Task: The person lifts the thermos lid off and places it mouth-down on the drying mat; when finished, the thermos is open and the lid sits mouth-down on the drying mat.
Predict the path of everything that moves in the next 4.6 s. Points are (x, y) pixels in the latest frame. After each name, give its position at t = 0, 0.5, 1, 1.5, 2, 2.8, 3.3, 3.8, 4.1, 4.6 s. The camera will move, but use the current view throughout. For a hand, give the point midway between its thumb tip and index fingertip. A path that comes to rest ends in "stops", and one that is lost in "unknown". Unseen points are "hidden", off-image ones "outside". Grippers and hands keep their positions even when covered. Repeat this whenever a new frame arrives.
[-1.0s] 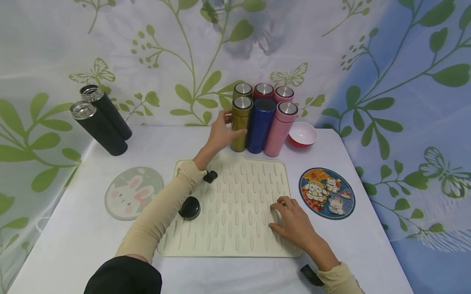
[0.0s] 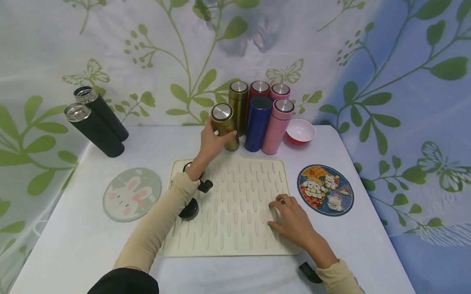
gold thermos: (227, 134) (218, 131) (208, 143) (197, 163) (194, 188) (187, 196) (190, 200) (188, 197) (186, 199) (185, 200)
gold thermos lid: (222, 115) (209, 107) (205, 112) (216, 155) (236, 187) (234, 200) (233, 199) (232, 197) (229, 196) (228, 198)
left hand: (232, 123) (221, 117) (214, 129) (212, 164) (223, 188) (217, 201) (220, 201) (218, 199) stops
right hand: (272, 215) (272, 215) (272, 215) (269, 212) (246, 187) (225, 204) (229, 195) (228, 198) (228, 194) (225, 202)

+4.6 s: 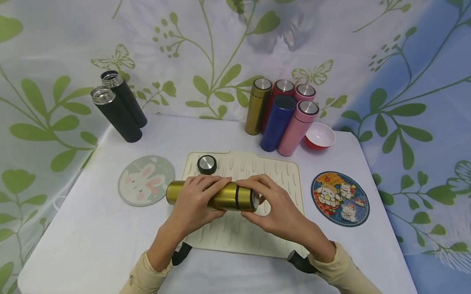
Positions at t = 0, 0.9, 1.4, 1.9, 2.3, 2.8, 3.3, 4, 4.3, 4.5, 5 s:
gold thermos: (202, 194) (207, 200) (208, 196) (183, 181) (173, 181) (163, 180) (157, 176) (152, 175) (150, 170) (149, 166) (150, 149)
gold thermos lid: (247, 198) (248, 200) (273, 182) (252, 180) (245, 173) (236, 166) (231, 166) stops
left hand: (231, 196) (235, 201) (220, 200) (192, 185) (182, 185) (173, 184) (168, 180) (163, 179) (160, 175) (158, 168) (153, 144)
right hand: (242, 201) (253, 208) (275, 193) (252, 177) (243, 173) (237, 167) (232, 166) (235, 167) (250, 175) (262, 184) (278, 206)

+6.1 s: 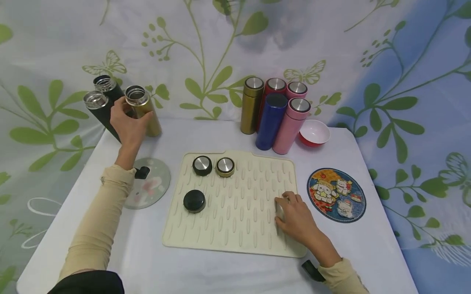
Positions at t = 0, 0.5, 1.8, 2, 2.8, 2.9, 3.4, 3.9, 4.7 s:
gold thermos: (144, 113) (144, 111) (135, 109) stops
gold thermos: (250, 111) (250, 111) (250, 111) (250, 111) (250, 111) (250, 111) (250, 113) (243, 117) (217, 122)
gold thermos lid: (254, 86) (254, 86) (254, 86) (254, 86) (254, 86) (254, 86) (253, 88) (241, 97) (215, 85)
left hand: (142, 102) (140, 101) (143, 117) (167, 125) (236, 107) (241, 105) (253, 98) (248, 106) (224, 102)

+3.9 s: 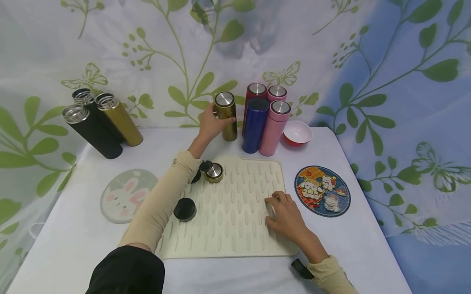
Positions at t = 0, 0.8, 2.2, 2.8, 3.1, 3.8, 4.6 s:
gold thermos: (228, 122) (201, 127) (180, 197) (175, 216) (170, 222) (171, 235) (168, 228)
gold thermos lid: (224, 102) (197, 92) (224, 191) (224, 210) (218, 217) (210, 229) (211, 216)
left hand: (231, 110) (206, 108) (214, 195) (211, 213) (206, 220) (206, 233) (203, 222)
right hand: (270, 209) (269, 209) (225, 190) (218, 210) (213, 217) (205, 241) (211, 218)

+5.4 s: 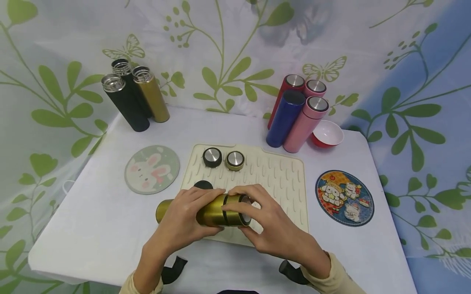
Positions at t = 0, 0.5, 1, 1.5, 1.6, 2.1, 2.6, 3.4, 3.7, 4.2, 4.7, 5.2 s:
gold thermos: (191, 212) (199, 224) (204, 219) (201, 218) (203, 217) (175, 197) (162, 191) (161, 185) (161, 181) (163, 175) (169, 163) (155, 130)
gold thermos lid: (237, 210) (236, 223) (239, 217) (239, 216) (243, 213) (245, 197) (235, 193) stops
left hand: (226, 213) (229, 229) (231, 221) (228, 221) (222, 219) (184, 199) (172, 191) (171, 185) (171, 182) (171, 175) (172, 157) (154, 123)
right hand: (232, 219) (236, 235) (229, 220) (232, 225) (237, 223) (243, 199) (233, 193) (232, 191) (233, 191) (251, 193) (283, 203) (284, 213)

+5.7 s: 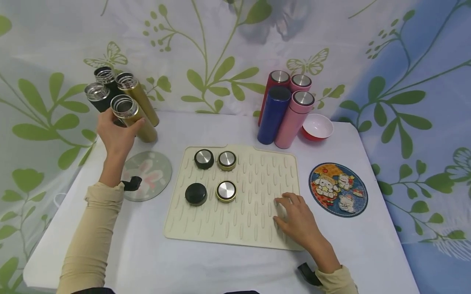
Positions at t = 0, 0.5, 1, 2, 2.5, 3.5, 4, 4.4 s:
left hand: (135, 112) (133, 104) (129, 103) (152, 121) (197, 113) (261, 110) (275, 108) (275, 115)

